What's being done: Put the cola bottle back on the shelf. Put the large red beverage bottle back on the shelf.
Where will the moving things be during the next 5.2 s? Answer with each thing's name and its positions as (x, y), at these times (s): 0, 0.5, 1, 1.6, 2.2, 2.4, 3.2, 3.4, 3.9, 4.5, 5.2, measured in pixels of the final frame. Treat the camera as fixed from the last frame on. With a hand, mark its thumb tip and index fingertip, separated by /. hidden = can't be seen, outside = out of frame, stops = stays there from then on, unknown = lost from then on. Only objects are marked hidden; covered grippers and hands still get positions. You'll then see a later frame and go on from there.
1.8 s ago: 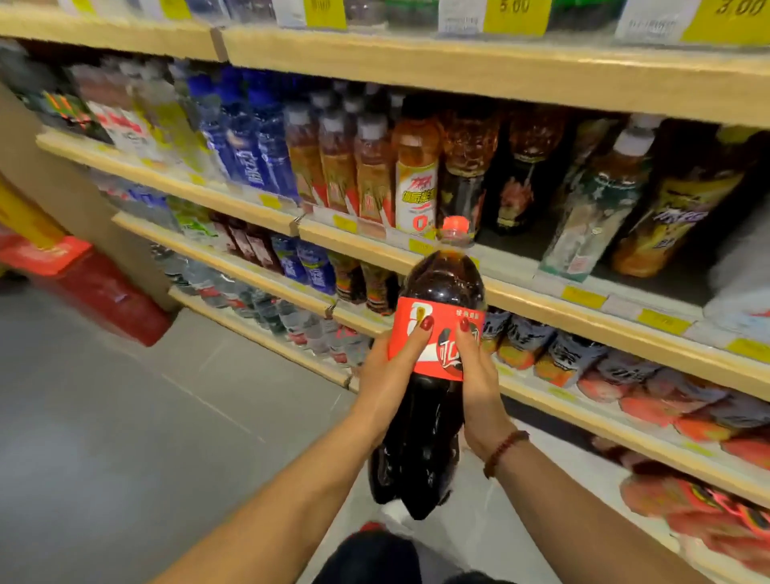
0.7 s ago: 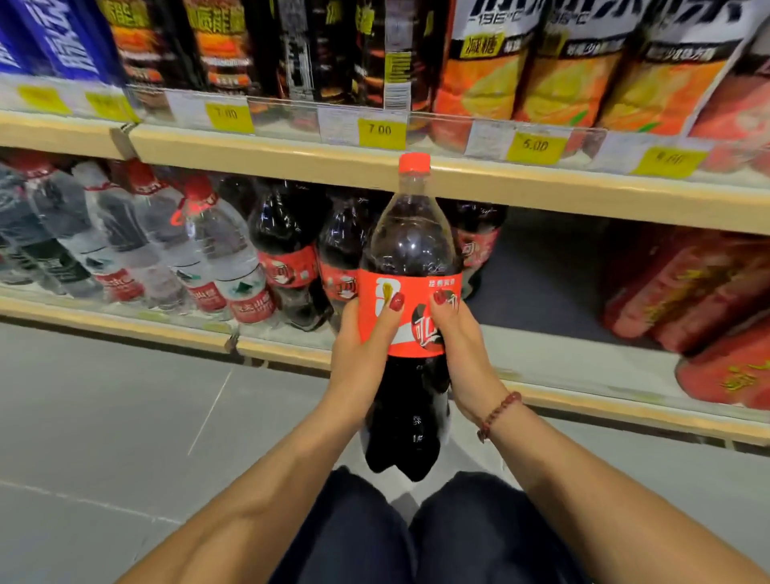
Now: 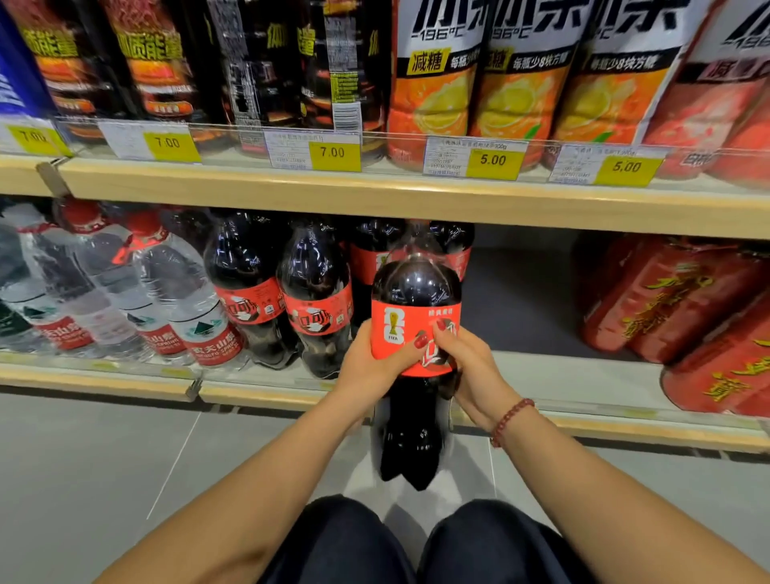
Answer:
large cola bottle with red label: (414, 352) (408, 294) (405, 293) (405, 299) (402, 299) (402, 299) (400, 298) (400, 297) (404, 300) (404, 300) hidden
left hand: (427, 342)/(403, 320) (414, 294)/(395, 281) (412, 313)/(387, 289) (417, 334)/(390, 306) (408, 353)/(376, 323) (406, 354)/(375, 323) (393, 351)/(363, 316) (390, 355)/(364, 316) (404, 398)/(399, 348) outside unknown
right hand: (425, 325)/(412, 322) (418, 280)/(414, 279) (422, 294)/(418, 259) (417, 311)/(422, 274) (398, 308)/(417, 293) (397, 308)/(417, 291) (401, 304)/(421, 272) (408, 315)/(426, 292) (480, 352)/(489, 317) outside unknown

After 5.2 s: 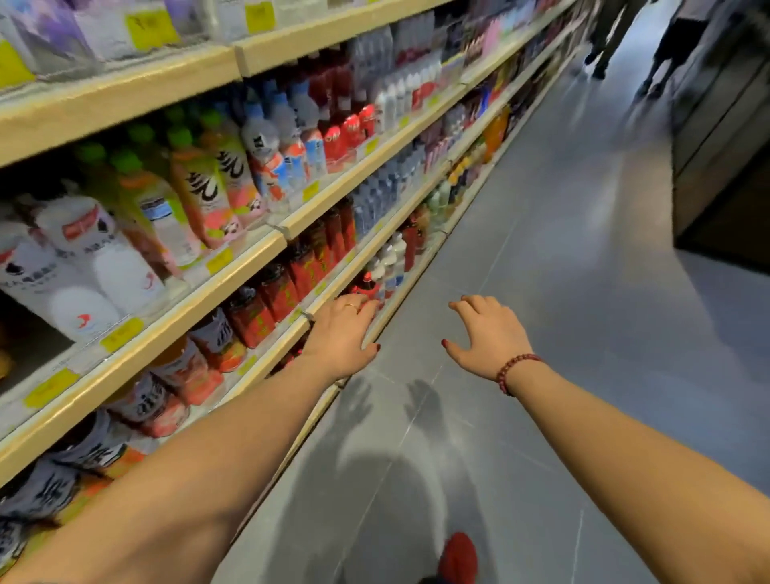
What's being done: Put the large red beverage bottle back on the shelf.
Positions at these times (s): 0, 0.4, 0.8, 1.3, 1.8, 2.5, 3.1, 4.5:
left hand: (379, 345)/(377, 300) (488, 278)/(480, 240) (517, 212)/(513, 183) (522, 165)/(515, 144) (516, 150)/(503, 135) (460, 173)/(443, 168) (464, 193)/(444, 197) (435, 249)/(422, 257)
right hand: (441, 339)/(450, 301) (541, 268)/(545, 237) (556, 202)/(560, 179) (554, 149)/(556, 133) (540, 137)/(534, 127) (472, 155)/(461, 151) (458, 176)/(446, 177) (417, 236)/(413, 227)

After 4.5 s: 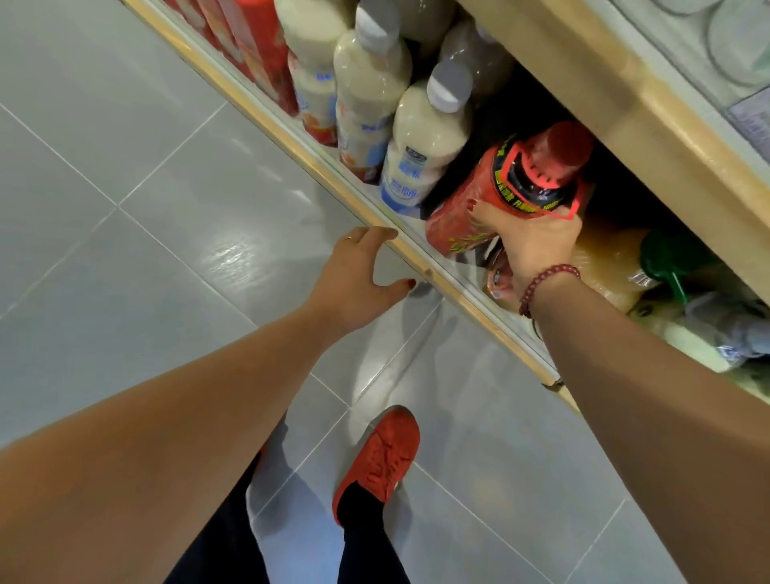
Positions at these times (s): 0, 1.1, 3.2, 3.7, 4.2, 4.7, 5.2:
large red herbal tea bottle with carry handle: (499, 195) outside outside outside outside outside outside
left hand: (412, 279)/(393, 227) outside/(9, 218) outside unknown
right hand: (470, 210)/(514, 191) outside unknown

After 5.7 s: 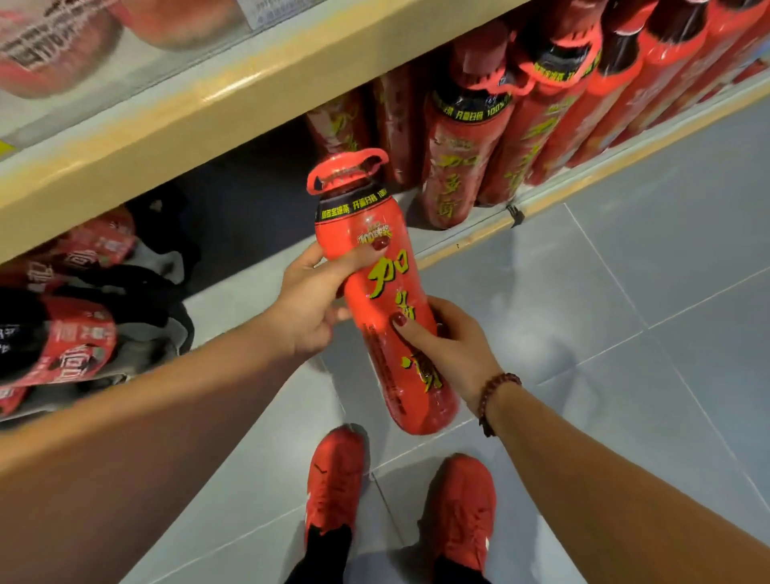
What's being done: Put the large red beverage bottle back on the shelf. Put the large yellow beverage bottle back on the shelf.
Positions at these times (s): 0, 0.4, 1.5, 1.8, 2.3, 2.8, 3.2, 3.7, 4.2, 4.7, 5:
large red herbal tea bottle with carry handle: (385, 301) (363, 227) (373, 170) (361, 179) (385, 163) (386, 167) (405, 147) (405, 147) hidden hidden hidden
left hand: (386, 253)/(373, 237) (381, 205)/(374, 190) (395, 178)/(397, 157) (361, 191)/(372, 175) (385, 166)/(386, 151) (387, 168)/(367, 161) (430, 268)/(423, 229) unknown
right hand: (392, 320)/(405, 304) (373, 261)/(379, 239) (381, 210)/(397, 169) (358, 216)/(389, 160) (382, 199)/(408, 164) (399, 217)/(427, 177) (549, 278)/(594, 211) unknown

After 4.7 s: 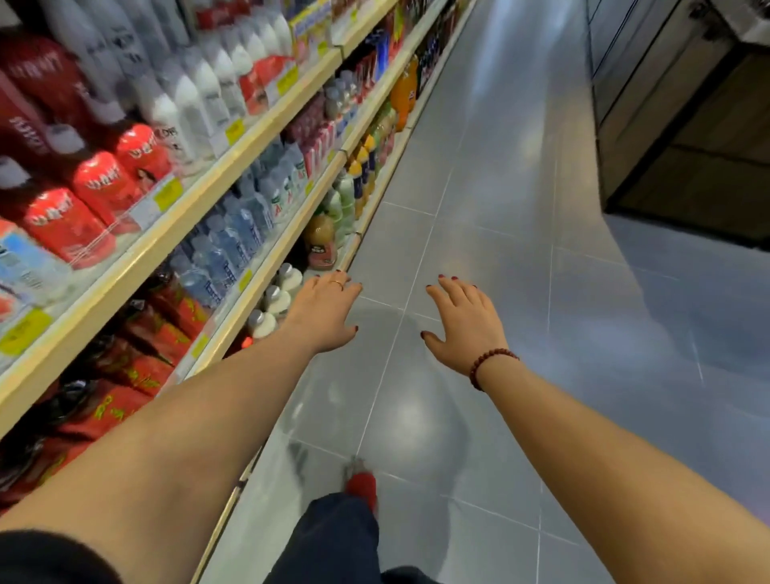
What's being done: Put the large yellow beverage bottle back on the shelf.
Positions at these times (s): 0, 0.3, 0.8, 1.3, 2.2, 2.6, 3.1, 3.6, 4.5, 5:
large yellow juice bottle with green cap and handle: (320, 241) (320, 241) (320, 241) (320, 241) (320, 241) (320, 241) (320, 241) (317, 240) (330, 236) (371, 263)
left hand: (358, 326)/(356, 285) (388, 261)/(385, 231) (433, 194)/(420, 168) (391, 176)/(371, 158) (395, 159)/(365, 158) (380, 186)/(352, 191) (364, 227)/(342, 235) (353, 248)/(335, 260) (375, 254)/(357, 271) (396, 249)/(373, 276)
right hand: (420, 329)/(428, 283) (449, 256)/(459, 220) (498, 177)/(496, 148) (433, 137)/(420, 114) (391, 126)/(367, 119) (378, 164)/(355, 161) (349, 214)/(332, 206) (317, 231)/(315, 227) (340, 231)/(326, 224) (373, 239)/(354, 240)

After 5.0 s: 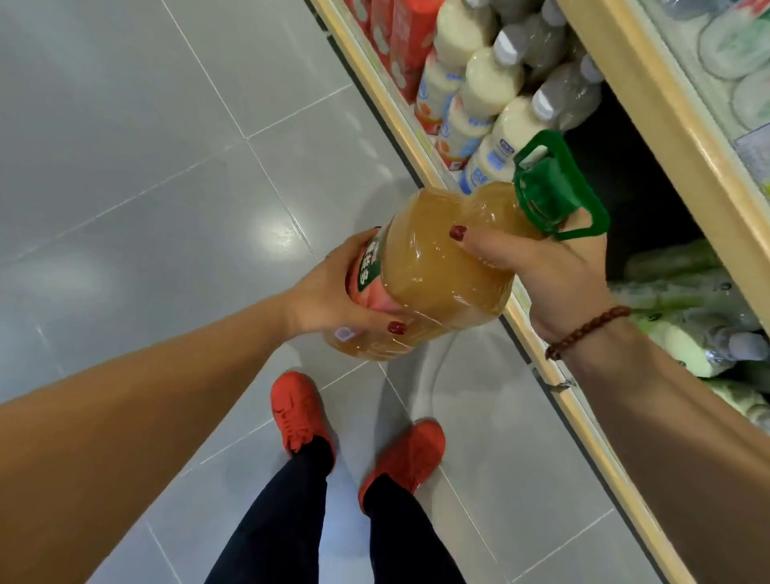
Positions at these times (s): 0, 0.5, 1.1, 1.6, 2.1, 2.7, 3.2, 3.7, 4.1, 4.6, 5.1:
large yellow juice bottle with green cap and handle: (433, 267) (201, 193) outside outside outside outside outside hidden hidden hidden hidden
left hand: (406, 328)/(393, 239) (203, 246)/(244, 226) outside/(96, 46) outside outside outside outside unknown
right hand: (455, 237)/(493, 187) outside/(242, 14) outside outside outside outside outside unknown

